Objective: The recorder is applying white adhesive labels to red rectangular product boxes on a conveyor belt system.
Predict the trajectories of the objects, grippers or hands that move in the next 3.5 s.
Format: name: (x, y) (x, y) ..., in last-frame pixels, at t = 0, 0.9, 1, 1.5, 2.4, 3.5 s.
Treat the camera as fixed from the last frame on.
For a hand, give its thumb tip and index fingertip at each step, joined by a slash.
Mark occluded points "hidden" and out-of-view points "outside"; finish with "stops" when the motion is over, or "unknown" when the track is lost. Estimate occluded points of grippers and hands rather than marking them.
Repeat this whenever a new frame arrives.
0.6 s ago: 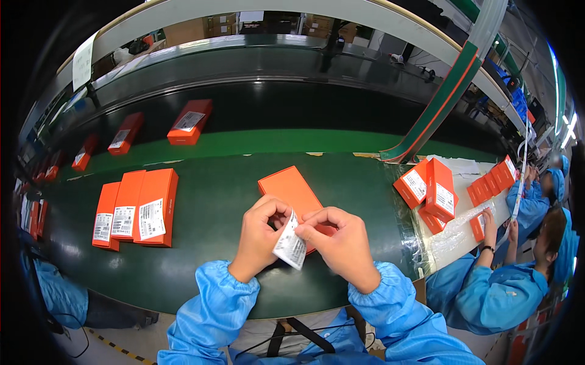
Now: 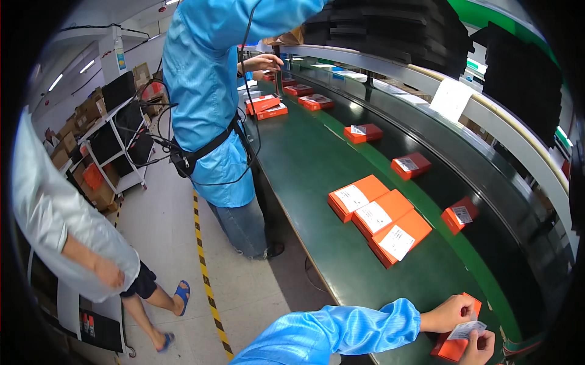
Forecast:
white printed adhesive label: (467, 330) (446, 348) (438, 343) (437, 344) (436, 335) (500, 261)
white label backing paper: (465, 330) (450, 272) (442, 270) (443, 272) (446, 276) hidden
left hand: (469, 318)/(462, 315) (454, 264)/(454, 260) (451, 263)/(450, 262) (454, 251)/(446, 266) (460, 274)/(448, 282) outside
right hand: (476, 331)/(477, 333) (470, 345)/(467, 346) (464, 339)/(461, 341) (461, 336)/(460, 338) (450, 336)/(472, 330) unknown

